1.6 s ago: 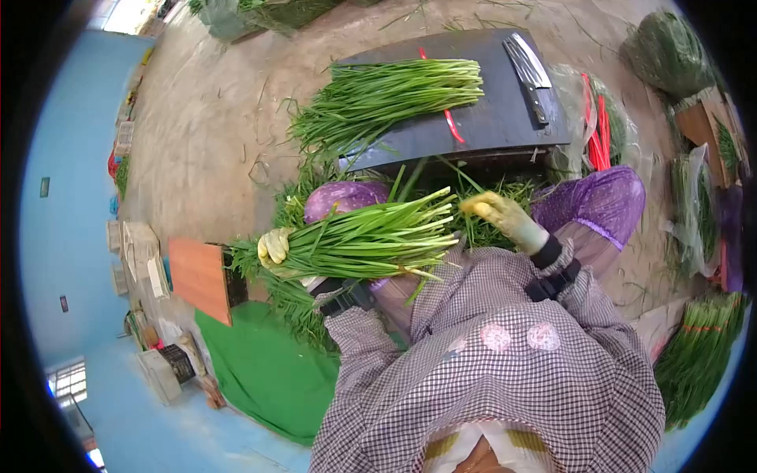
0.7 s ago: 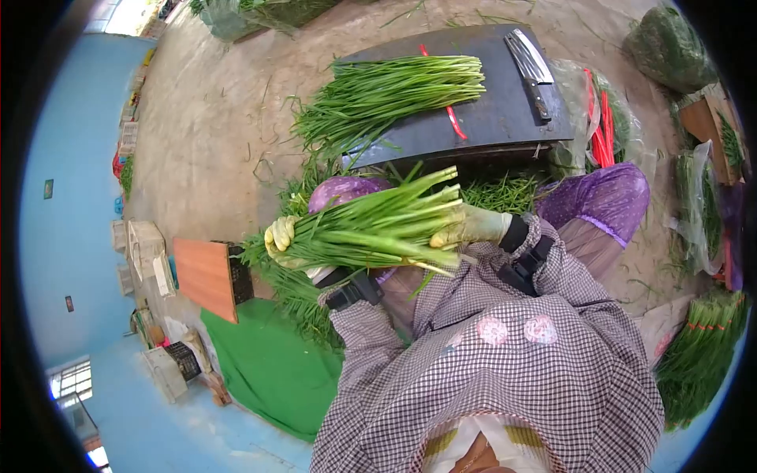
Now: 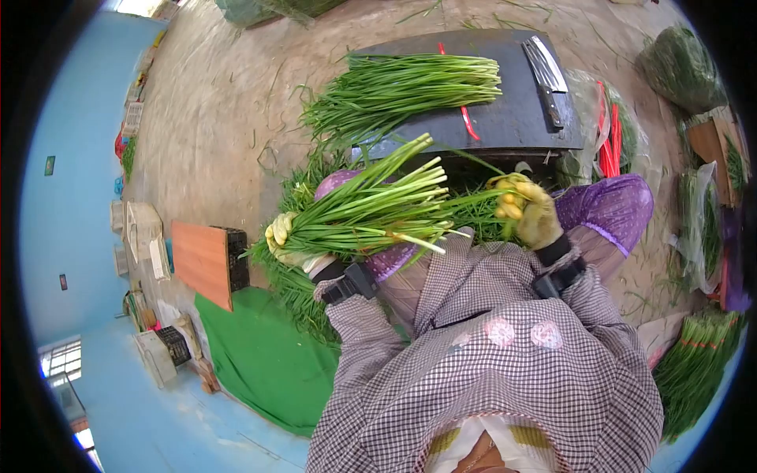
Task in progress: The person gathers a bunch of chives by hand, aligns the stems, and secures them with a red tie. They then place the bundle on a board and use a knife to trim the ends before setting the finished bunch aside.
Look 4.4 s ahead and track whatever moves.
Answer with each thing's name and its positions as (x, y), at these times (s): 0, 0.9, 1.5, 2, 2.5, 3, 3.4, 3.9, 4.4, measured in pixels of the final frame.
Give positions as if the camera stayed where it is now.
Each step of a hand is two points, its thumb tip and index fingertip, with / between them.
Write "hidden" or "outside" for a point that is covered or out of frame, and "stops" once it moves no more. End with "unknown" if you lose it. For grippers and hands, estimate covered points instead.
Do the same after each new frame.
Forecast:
loose bunch of green chives: (355, 221) (359, 212) (357, 211) (361, 213) (355, 211) (353, 211) (349, 210) (350, 206) (359, 209)
left hand: (269, 228)/(276, 240) (271, 227)/(274, 231) (272, 229)/(276, 235) (271, 226)/(275, 225) (263, 227)/(268, 224) (265, 229)/(268, 220) (261, 226)/(267, 218) (266, 228)/(270, 220) (268, 230)/(271, 226)
right hand: (514, 186)/(506, 187) (474, 213)/(465, 209) (488, 205)/(491, 179) (468, 208)/(467, 212) (421, 222)/(423, 214) (531, 190)/(510, 197) (414, 218)/(418, 210) (411, 232)/(424, 205) (496, 197)/(492, 202)

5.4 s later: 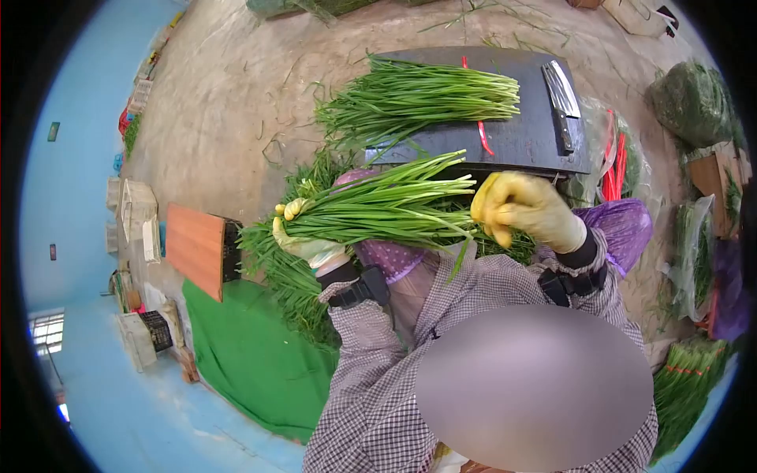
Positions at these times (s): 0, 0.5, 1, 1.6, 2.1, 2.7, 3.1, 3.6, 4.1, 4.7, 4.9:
loose bunch of green chives: (367, 209) (372, 195) (375, 191) (370, 185) (371, 181) (367, 174) (368, 175) (380, 172) (373, 175) stops
left hand: (275, 221)/(279, 210) (275, 216)/(280, 207) (279, 217)/(286, 214) (282, 220)/(290, 212) (280, 222)/(289, 216) (299, 205)/(307, 202) (303, 204)/(309, 204) (289, 208)/(295, 204) (291, 215)/(295, 211) (313, 205)/(317, 202) (299, 204)/(304, 203)
right hand: (494, 211)/(486, 210) (444, 208)/(451, 201) (438, 214)/(446, 204) (479, 214)/(473, 190) (542, 178)/(530, 185) (484, 184)/(481, 186) (469, 188)/(475, 165) (448, 173)/(437, 161) (441, 185)/(430, 182) (538, 229)/(538, 211) (474, 182)/(492, 144)

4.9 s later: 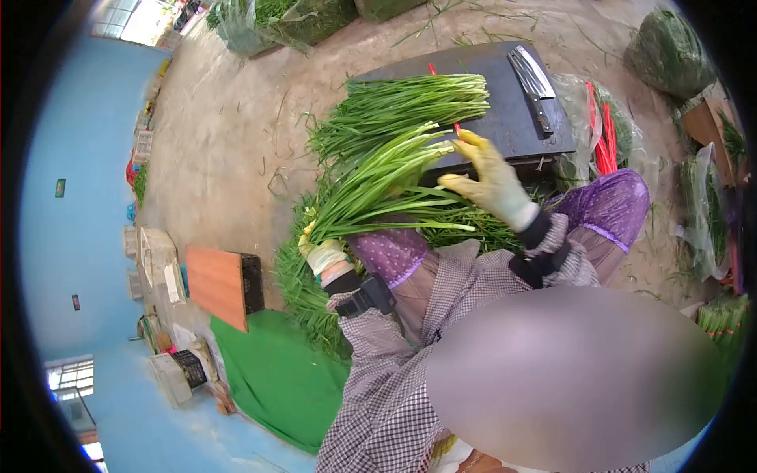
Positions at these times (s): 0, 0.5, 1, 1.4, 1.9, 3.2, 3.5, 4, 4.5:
left hand: (303, 231)/(307, 229) (300, 236)/(305, 232) (302, 230)/(308, 225) (303, 235)/(305, 227) (299, 234)/(304, 226) (310, 230)/(315, 220) (307, 228)/(314, 217) (308, 230)/(314, 222) (316, 223)/(318, 220)
right hand: (444, 184)/(456, 144) (478, 148)/(468, 158) (387, 191)/(396, 182) (518, 206)/(510, 193) (401, 164)/(393, 170) (432, 235)/(431, 237) (468, 170)/(460, 169) (425, 172)/(420, 167) (433, 166)/(425, 164)

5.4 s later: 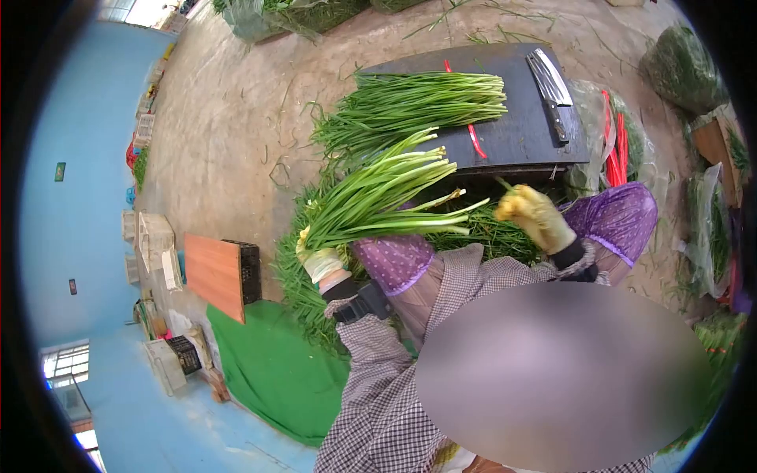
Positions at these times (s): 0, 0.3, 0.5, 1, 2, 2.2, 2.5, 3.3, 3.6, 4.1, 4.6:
loose bunch of green chives: (364, 201) (365, 200) (367, 200) (366, 200) (369, 228) (371, 229) (368, 235) (346, 248) (354, 249) (364, 246) (368, 243)
left hand: (319, 227)/(314, 223) (313, 227)/(311, 223) (312, 225)/(314, 221) (298, 230)/(300, 227) (282, 232)/(291, 246) (287, 232)/(294, 245) (284, 236)/(292, 249) (265, 258)/(271, 258) (269, 264)/(273, 263) (283, 248)/(288, 257) (289, 253)/(294, 263)
right hand: (516, 201)/(506, 204) (501, 210)/(496, 193) (448, 202)/(444, 202) (507, 210)/(505, 195) (450, 217)/(439, 213) (486, 204)/(480, 213) (465, 220)/(466, 227) (390, 238)/(405, 233) (467, 270)/(464, 276) (436, 198)/(426, 188) (514, 235)/(520, 215)

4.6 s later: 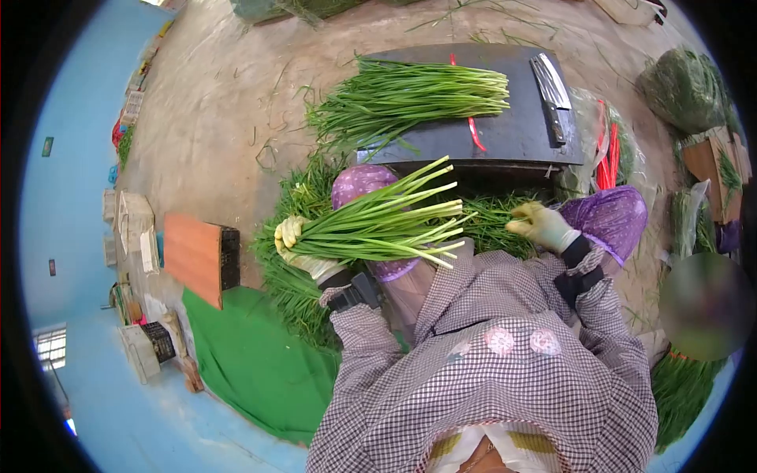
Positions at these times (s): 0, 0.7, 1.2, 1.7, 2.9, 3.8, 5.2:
loose bunch of green chives: (363, 227) (365, 223) (365, 219) (358, 223) (362, 226) (357, 225) (369, 213)
right hand: (511, 228)/(516, 209) (443, 222)/(435, 224) (459, 204)/(457, 189) (437, 203)/(441, 196) (554, 216)/(559, 213) (445, 181)/(453, 178) (453, 213)/(450, 209)

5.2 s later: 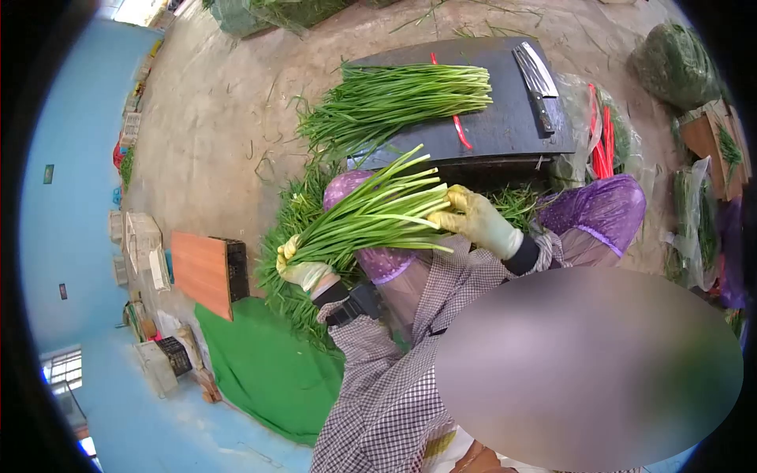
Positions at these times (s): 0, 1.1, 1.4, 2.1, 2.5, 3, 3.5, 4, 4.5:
loose bunch of green chives: (357, 222) (354, 225) (340, 221) (356, 214) (337, 226) (320, 241) (313, 238) (317, 241) (358, 202)
brown cloth rag: hidden hidden (593, 296) (577, 296) (518, 161) (440, 214) (386, 221) (636, 212) hidden
left hand: (277, 254)/(281, 254) (275, 256)/(278, 256) (258, 245)/(261, 238) (255, 202)/(265, 205) (236, 231)/(245, 230) (236, 254)/(243, 257) (240, 242)/(247, 245) (226, 242)/(235, 248) (239, 165)/(251, 166)
right hand: (434, 218)/(433, 214) (527, 192)/(511, 185) (655, 204)/(654, 210) (590, 287)/(593, 286) (520, 220)/(499, 206) (446, 213)/(437, 191) (402, 265)/(377, 254) (660, 226)/(669, 210) (469, 177)/(423, 185)

